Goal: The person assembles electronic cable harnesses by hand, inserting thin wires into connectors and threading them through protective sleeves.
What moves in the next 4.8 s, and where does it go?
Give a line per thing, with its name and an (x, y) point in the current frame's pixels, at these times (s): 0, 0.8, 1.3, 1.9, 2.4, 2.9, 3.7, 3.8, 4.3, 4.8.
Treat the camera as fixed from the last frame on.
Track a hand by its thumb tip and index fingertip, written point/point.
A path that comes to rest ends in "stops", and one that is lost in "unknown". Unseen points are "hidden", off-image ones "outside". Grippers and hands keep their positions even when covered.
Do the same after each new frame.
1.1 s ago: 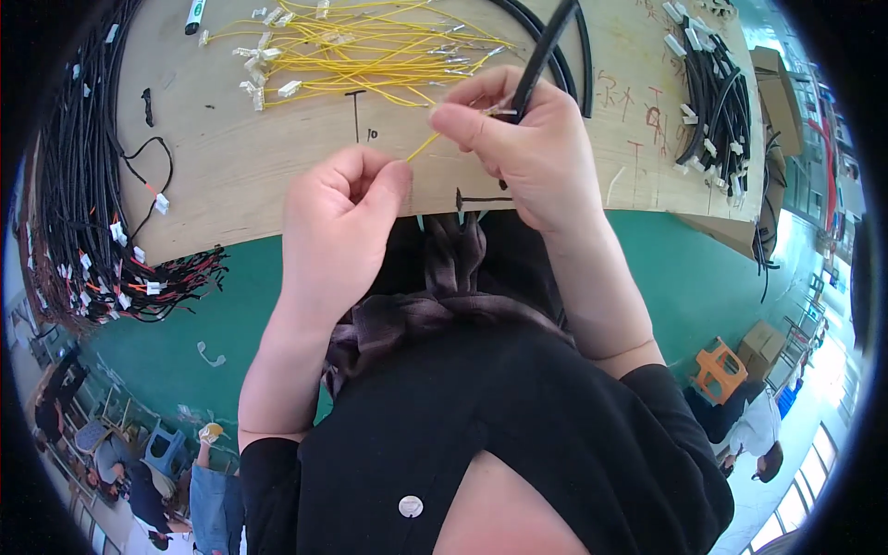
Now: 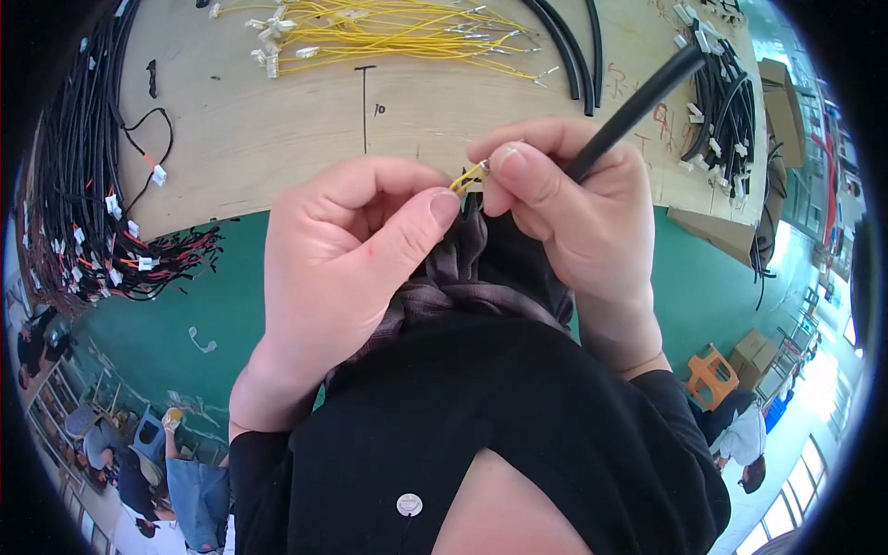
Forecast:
yellow wire pair with white connector: (462, 182) (416, 134) (416, 151) (392, 148) (393, 182) (434, 201) (412, 217) (412, 219) (409, 209) (411, 210)
black protective sleeve: (609, 133) (663, 103) (668, 99) (646, 113) (620, 107) (560, 128) (596, 129) (572, 134) (571, 150) (567, 161)
left hand: (449, 199)/(450, 192) (263, 209)/(282, 180) (249, 211)/(273, 168) (222, 231)/(242, 196) (215, 274)/(232, 245) (415, 212)/(422, 201) (392, 226)/(397, 220) stops
right hand: (504, 153)/(482, 150) (617, 71)/(589, 67) (629, 78)/(601, 78) (586, 86)/(566, 93) (556, 98)/(542, 108) (460, 169)/(455, 164) (698, 76)/(583, 106) (678, 64)/(559, 111) (656, 83)/(538, 128) (467, 191)/(479, 163)

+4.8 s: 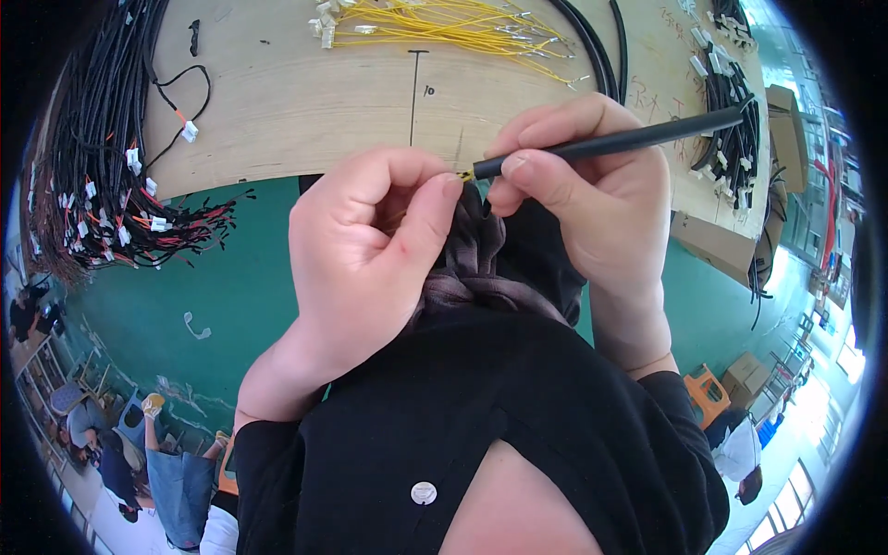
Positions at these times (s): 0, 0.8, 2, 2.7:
yellow wire pair with white connector: (465, 176) (488, 179) (505, 173) (515, 141)
black protective sleeve: (610, 143) (555, 131) (618, 118) (652, 110)
left hand: (446, 186)/(446, 186) (466, 192)/(468, 193) (480, 197)/(476, 194) (443, 183)/(462, 156)
right hand: (523, 161)/(533, 139) (539, 131)/(517, 135) (578, 114)/(555, 117) (631, 102)/(598, 96)

